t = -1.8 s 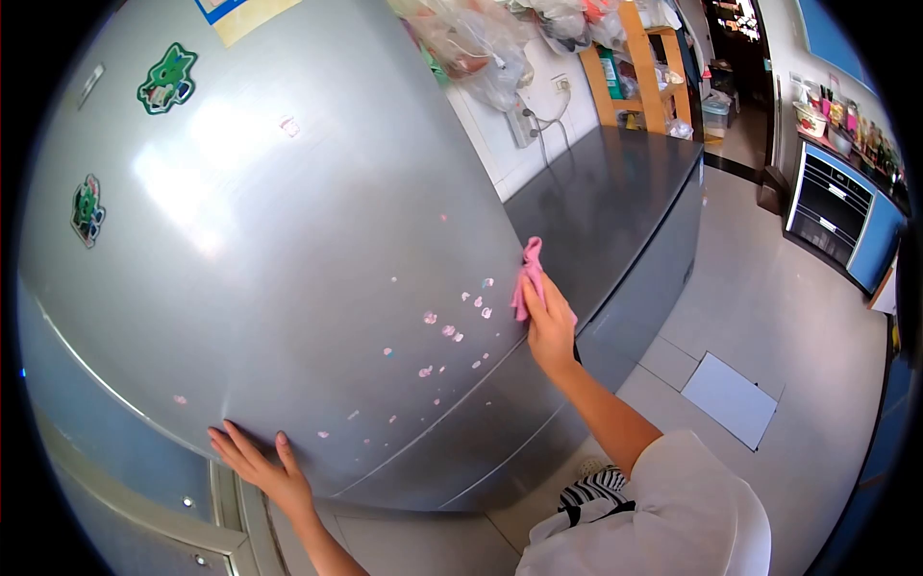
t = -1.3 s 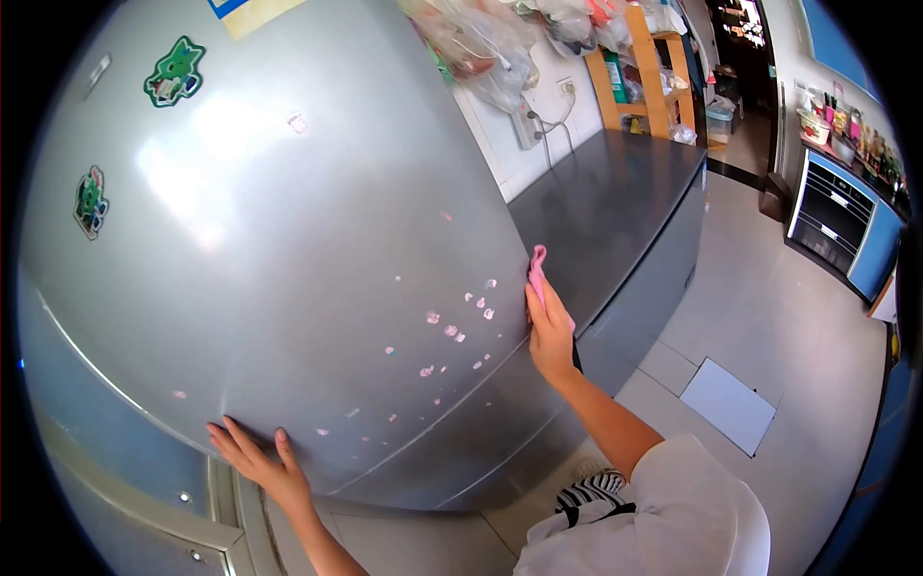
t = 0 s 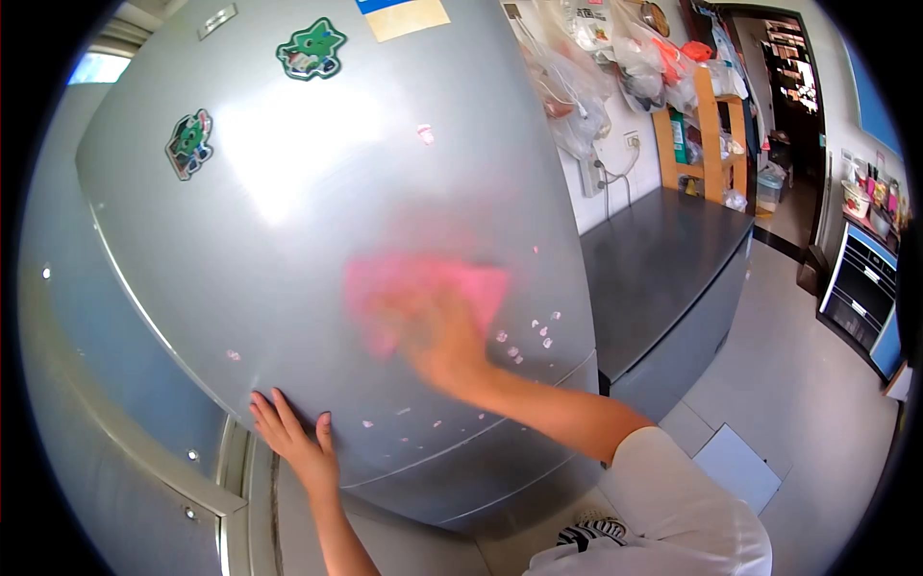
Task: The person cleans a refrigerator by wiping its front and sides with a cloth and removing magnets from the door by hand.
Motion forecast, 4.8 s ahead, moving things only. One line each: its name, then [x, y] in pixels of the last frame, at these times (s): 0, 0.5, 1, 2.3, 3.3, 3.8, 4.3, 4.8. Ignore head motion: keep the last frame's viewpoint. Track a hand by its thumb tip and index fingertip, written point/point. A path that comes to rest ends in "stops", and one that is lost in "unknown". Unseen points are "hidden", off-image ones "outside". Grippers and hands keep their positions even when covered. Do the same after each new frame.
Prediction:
pink cleaning cloth: [423, 298] [501, 82] [344, 295] [246, 368] [156, 266] [408, 443] [411, 406] [460, 163]
right hand: [406, 333]/[384, 297] [478, 102]/[474, 59] [361, 329]/[330, 327] [264, 393]/[252, 400] [165, 297]/[144, 302] [429, 457]/[405, 466] [436, 429]/[409, 427] [473, 217]/[435, 199]

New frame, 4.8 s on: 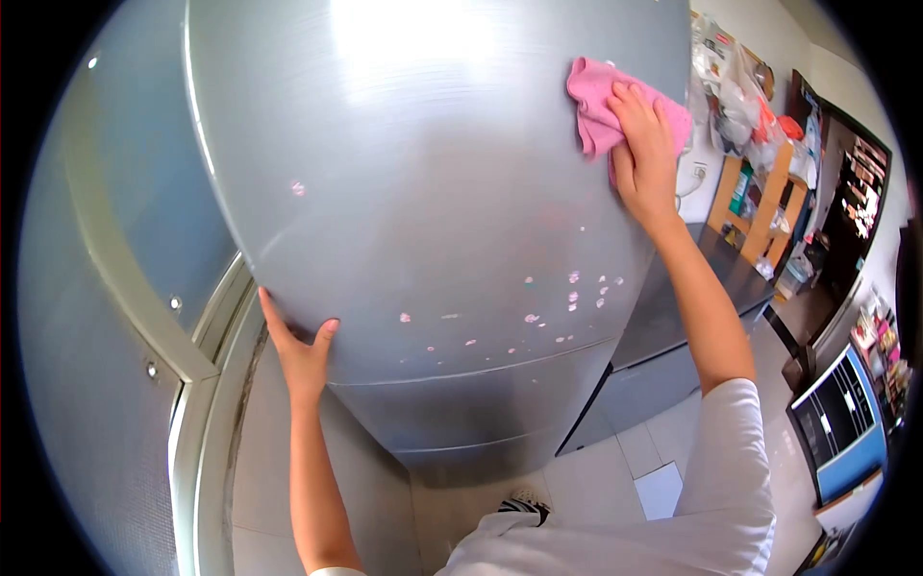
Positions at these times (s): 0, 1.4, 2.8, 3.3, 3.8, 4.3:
pink cleaning cloth: [620, 109] [657, 318] outside outside outside [586, 262]
right hand: [605, 159]/[587, 126] [649, 321]/[660, 301] outside [179, 3]/[166, 9] outside [588, 277]/[570, 262]

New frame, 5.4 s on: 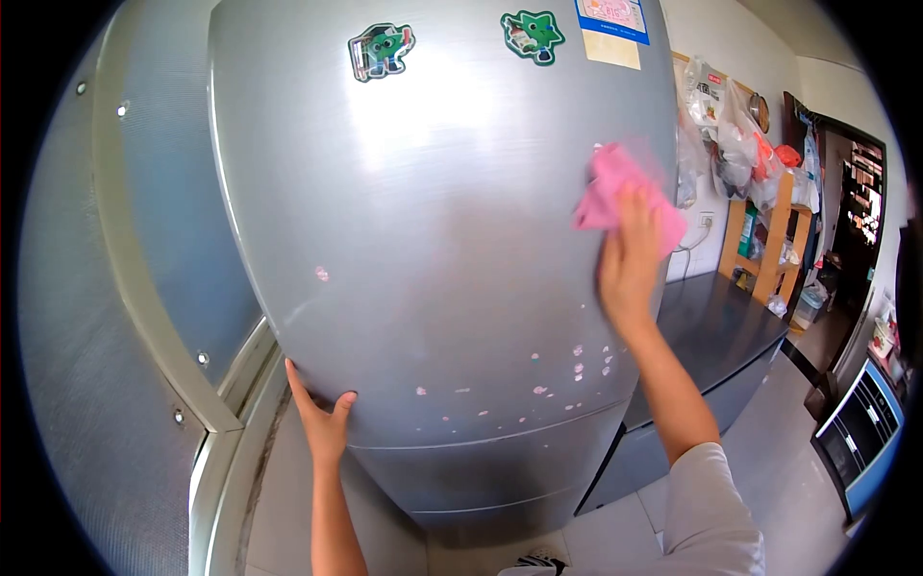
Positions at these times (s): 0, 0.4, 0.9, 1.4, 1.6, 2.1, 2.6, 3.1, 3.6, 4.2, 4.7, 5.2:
pink cleaning cloth: [625, 202] [571, 281] [571, 265] [574, 262] [573, 268] [603, 270] [621, 256] [301, 250] [597, 90] [334, 361] [639, 183] [543, 314]
right hand: [603, 238]/[600, 205] [568, 310]/[556, 275] [567, 298]/[558, 261] [571, 299]/[561, 260] [574, 303]/[564, 266] [599, 298]/[595, 261] [616, 279]/[608, 243] [305, 295]/[286, 274] [596, 118]/[584, 88] [350, 383]/[324, 371] [622, 211]/[623, 173] [553, 327]/[527, 310]

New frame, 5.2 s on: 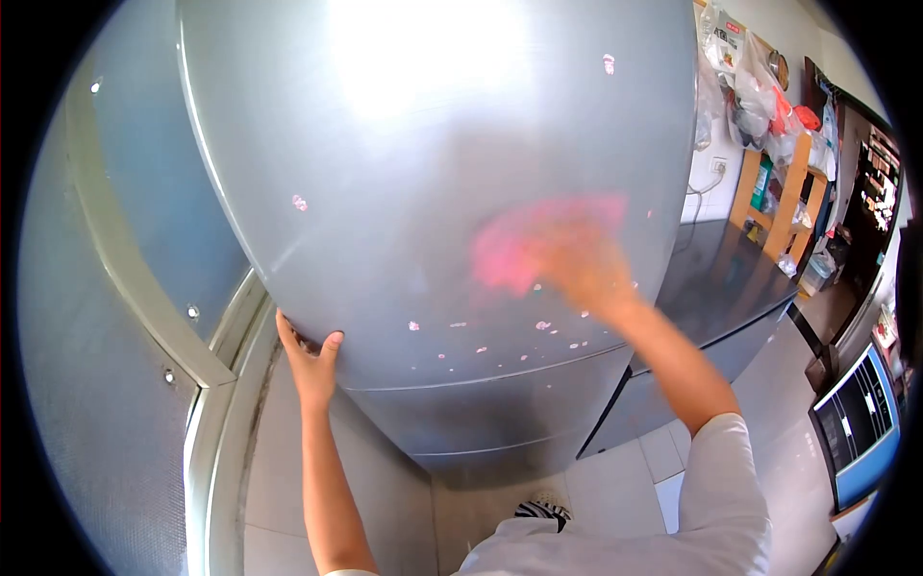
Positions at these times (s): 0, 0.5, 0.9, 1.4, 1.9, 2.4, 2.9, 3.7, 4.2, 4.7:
pink cleaning cloth: [548, 242] [558, 290] [552, 243] [556, 260] [553, 258] [558, 263] [574, 212] [575, 187] [581, 190] [614, 190]
right hand: [558, 257]/[530, 237] [551, 314]/[539, 278] [555, 288]/[542, 242] [555, 298]/[541, 254] [553, 296]/[541, 252] [549, 294]/[544, 253] [558, 245]/[559, 189] [564, 230]/[558, 172] [578, 231]/[566, 181] [613, 225]/[607, 173]

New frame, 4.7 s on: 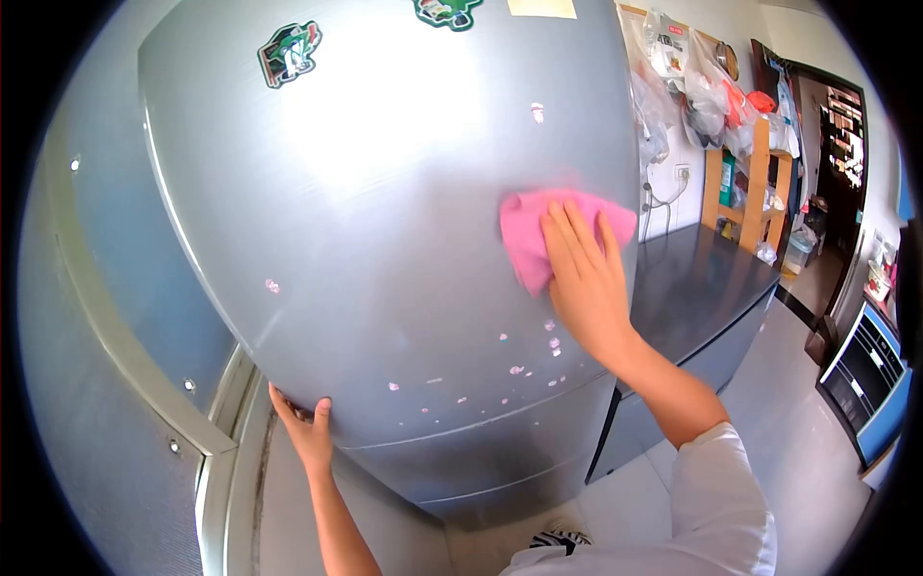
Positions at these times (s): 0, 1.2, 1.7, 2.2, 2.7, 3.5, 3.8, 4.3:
pink cleaning cloth: [561, 233] [474, 357] [467, 335] [463, 355] [448, 378] [380, 388] [358, 432] [328, 412]
left hand: [327, 398]/[273, 380] [476, 410]/[451, 372] [486, 357]/[473, 319] [484, 378]/[473, 337] [464, 401]/[443, 365] [406, 392]/[352, 373] [380, 427]/[331, 411] [349, 415]/[306, 395]
right hand: [566, 267]/[551, 219] [475, 403]/[457, 370] [498, 368]/[484, 343] [489, 383]/[481, 359] [474, 413]/[460, 387] [496, 378]/[470, 358] [539, 367]/[519, 349] [535, 363]/[516, 354]

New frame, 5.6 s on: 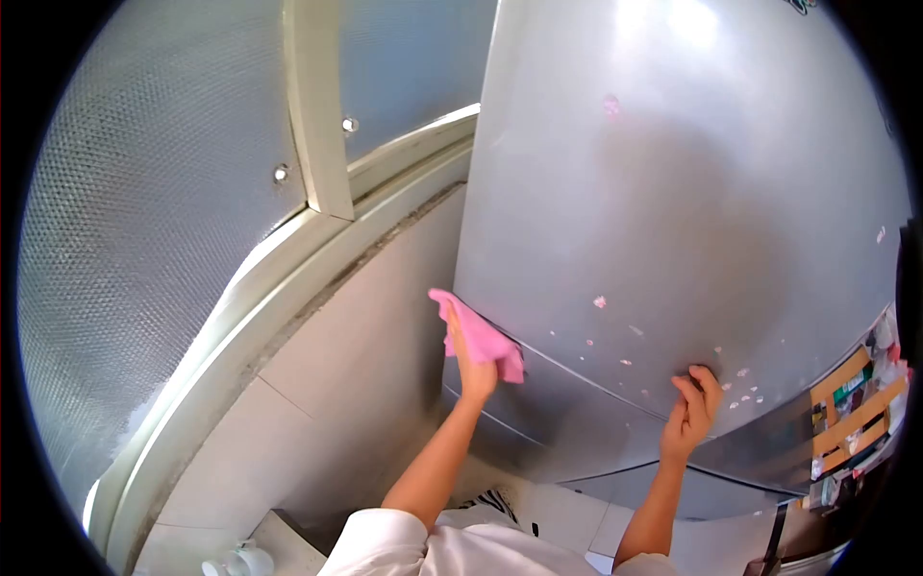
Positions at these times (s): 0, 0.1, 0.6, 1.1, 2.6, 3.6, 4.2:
pink cleaning cloth: [477, 337] [475, 332] [551, 395] [572, 386] [474, 348] [446, 373] [528, 386]
left hand: [488, 338]/[462, 311] [488, 334]/[468, 319] [558, 401]/[536, 370] [597, 384]/[558, 370] [476, 328]/[447, 317] [453, 366]/[433, 352] [547, 380]/[514, 371]
right hand: [684, 397]/[676, 381] [681, 399]/[674, 385] [761, 402]/[763, 385] [828, 380]/[849, 350] [800, 384]/[794, 360] [789, 391]/[793, 366] [783, 389]/[792, 362]

